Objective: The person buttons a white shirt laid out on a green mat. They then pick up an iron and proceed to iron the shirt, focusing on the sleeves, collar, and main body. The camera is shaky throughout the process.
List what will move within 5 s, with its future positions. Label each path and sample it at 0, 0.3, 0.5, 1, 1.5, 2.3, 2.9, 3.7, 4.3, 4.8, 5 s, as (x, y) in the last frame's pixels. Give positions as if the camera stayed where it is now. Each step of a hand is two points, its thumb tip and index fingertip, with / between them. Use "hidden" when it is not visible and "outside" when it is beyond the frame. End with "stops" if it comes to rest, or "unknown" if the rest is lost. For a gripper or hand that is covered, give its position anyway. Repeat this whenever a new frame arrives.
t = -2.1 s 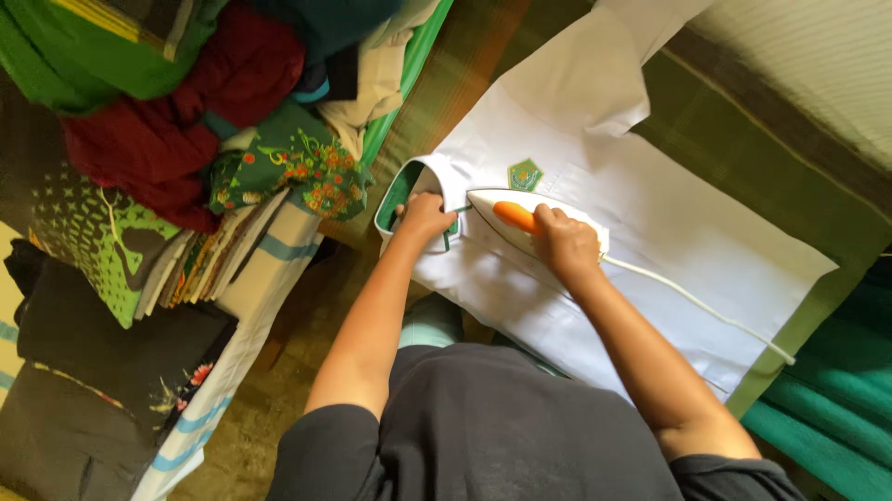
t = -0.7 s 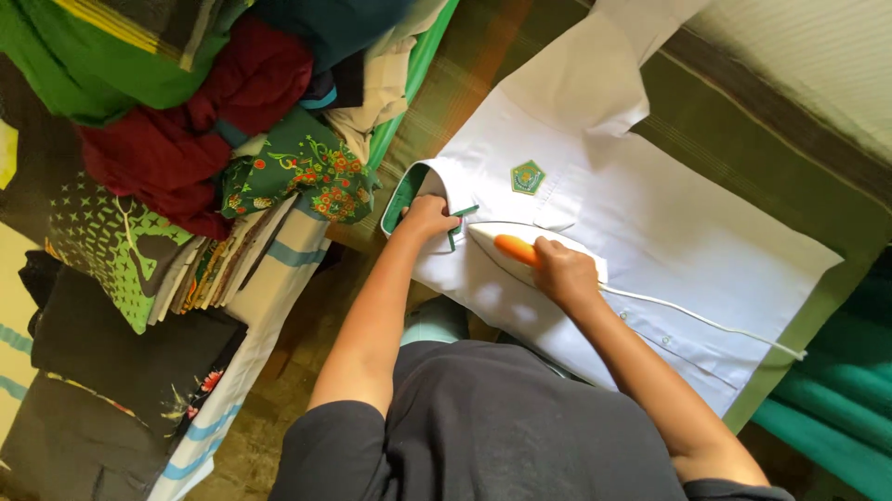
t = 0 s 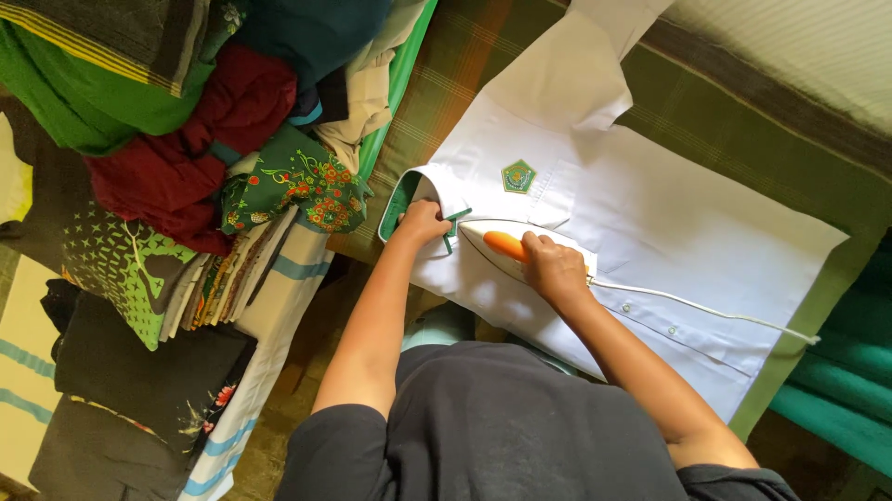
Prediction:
white iron with orange handle: (525, 250) (526, 250) (530, 253) (533, 255) (570, 281) (607, 311) (611, 315) (700, 368) (693, 368) (604, 287) (570, 263)
white shirt with green badge: (616, 234) (617, 233) (617, 234) (615, 236) (610, 242) (592, 252) (571, 249) stops
left hand: (447, 225)/(441, 224) (447, 224)/(441, 223) (447, 225)/(440, 223) (446, 225)/(437, 223) (444, 226)/(435, 223) (433, 229)/(423, 227) (432, 235)/(409, 231) stops
right hand: (533, 262)/(531, 247) (536, 261)/(533, 248) (540, 265)/(537, 251) (540, 262)/(538, 248) (579, 287)/(580, 282) (609, 323)/(614, 304) (614, 328)/(619, 314) (708, 379)/(710, 370) (698, 385)/(701, 372) (608, 297)/(609, 283) (574, 266)/(568, 258)

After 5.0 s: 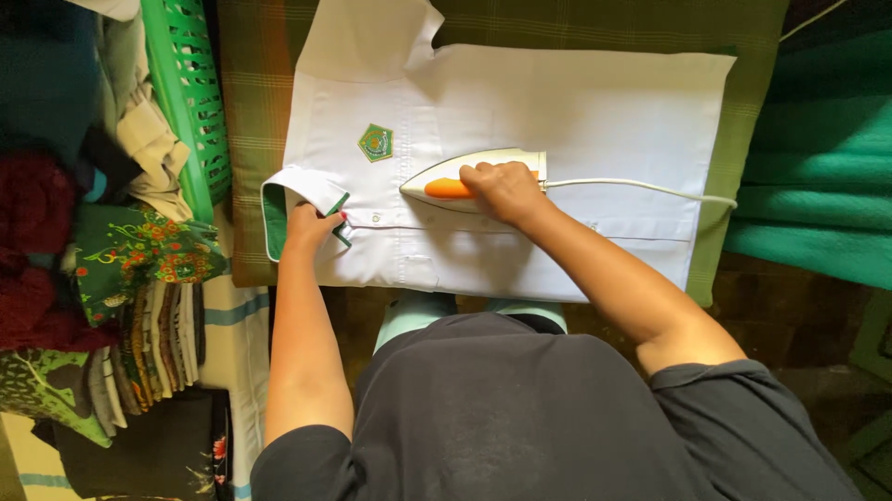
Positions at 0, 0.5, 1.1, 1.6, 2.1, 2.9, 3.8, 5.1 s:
white iron with orange handle: (474, 182) (575, 190) (670, 191) (672, 200) (459, 148) (289, 105) (313, 101) (521, 166)
white shirt with green badge: (495, 164) (494, 168) (489, 168) (495, 178) (506, 168) (455, 140) (468, 140) (493, 152)
left hand: (346, 217)/(327, 221) (345, 219)/(327, 223) (343, 220)/(319, 225) (341, 224)/(324, 224) (347, 211)/(333, 213) (278, 187)/(271, 188) (301, 187)/(291, 185) (334, 188)/(316, 190)
right hand: (479, 183)/(469, 178) (583, 202)/(581, 188) (680, 201)/(680, 184) (685, 207)/(685, 196) (470, 156)/(467, 140) (301, 109)/(298, 88) (325, 93)/(318, 73) (535, 178)/(528, 164)

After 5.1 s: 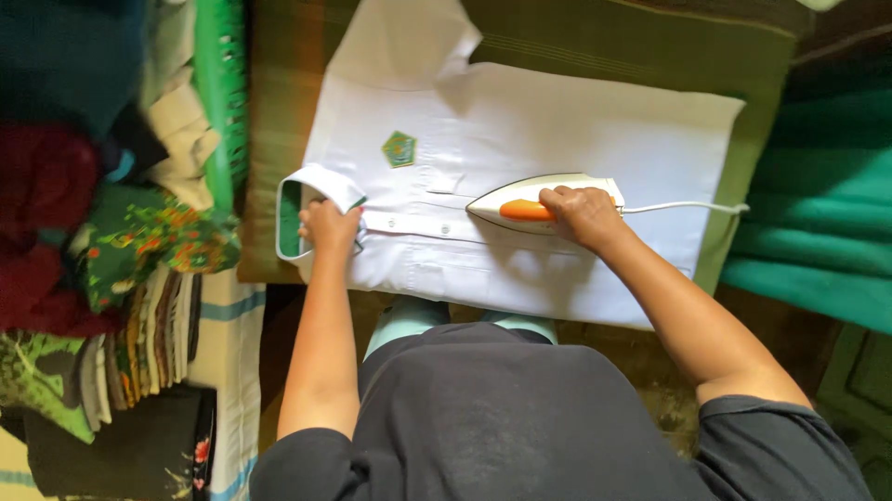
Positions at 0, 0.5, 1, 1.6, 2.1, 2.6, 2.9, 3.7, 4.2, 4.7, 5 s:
white iron with orange handle: (544, 205) (663, 224) (660, 223) (445, 180) (481, 172) (572, 173) (629, 178) (701, 198) (511, 188) (497, 141) (547, 128)
white shirt with green badge: (514, 188) (508, 198) (517, 204) (527, 193) (520, 197) (508, 198) (503, 199) (510, 205) (521, 199) (518, 200) (513, 200)
left hand: (358, 211)/(339, 212) (360, 224)/(336, 226) (367, 224)/(343, 223) (367, 222)/(346, 221) (364, 222)/(344, 221) (363, 229)/(339, 229) (365, 231)/(335, 232) (363, 229)/(337, 228) (368, 225)/(348, 226) stops
right hand: (556, 217)/(551, 203) (672, 240)/(670, 218) (672, 234)/(670, 218) (448, 185)/(446, 176) (491, 180)/(494, 163) (582, 182)/(592, 168) (644, 188)/(654, 176) (716, 205)/(728, 194) (524, 201)/(521, 183) (509, 147)/(515, 131) (567, 133)/(571, 121)

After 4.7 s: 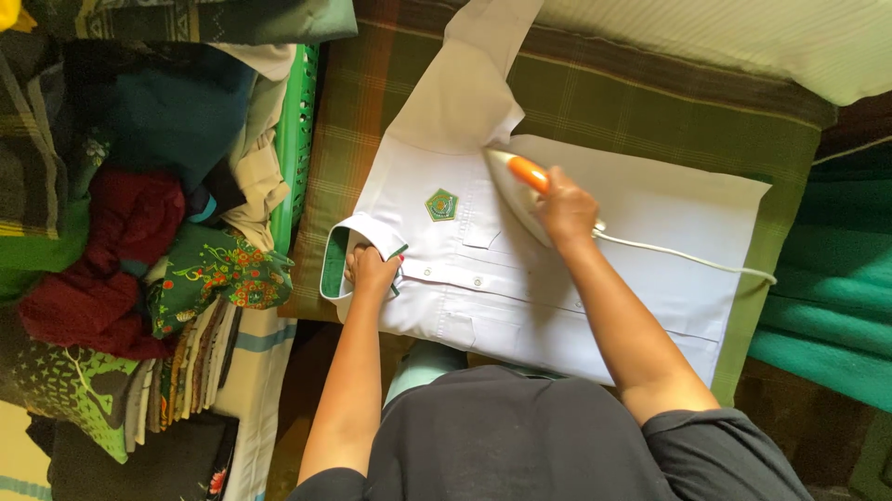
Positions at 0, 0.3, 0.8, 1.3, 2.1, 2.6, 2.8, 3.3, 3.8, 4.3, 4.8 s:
white iron with orange handle: (534, 195) (584, 186) (679, 215) (768, 217) (633, 227) (766, 243) (713, 246) (599, 269) (738, 259) (791, 184) (689, 105)
white shirt with green badge: (548, 249) (547, 249) (556, 250) (574, 246) (572, 250) (574, 254) (570, 256) (575, 258) (609, 270) (609, 270) (575, 275)
left hand: (400, 258)/(381, 258) (400, 258)/(382, 259) (401, 264)/(378, 266) (402, 262)/(378, 266) (400, 269)/(369, 266) (399, 272)/(368, 269) (400, 272)/(370, 270) (401, 265)/(374, 263) (439, 306)/(418, 286) (485, 332)/(462, 310) (460, 346)/(450, 330)
right hand: (545, 200)/(552, 187) (602, 193)/(606, 182) (693, 216)/(705, 209) (778, 213)/(805, 218) (634, 236)/(638, 218) (784, 250)/(796, 238) (714, 257)/(724, 238) (596, 277)/(593, 262) (748, 257)/(759, 255) (808, 176)/(812, 164) (700, 101)/(721, 62)

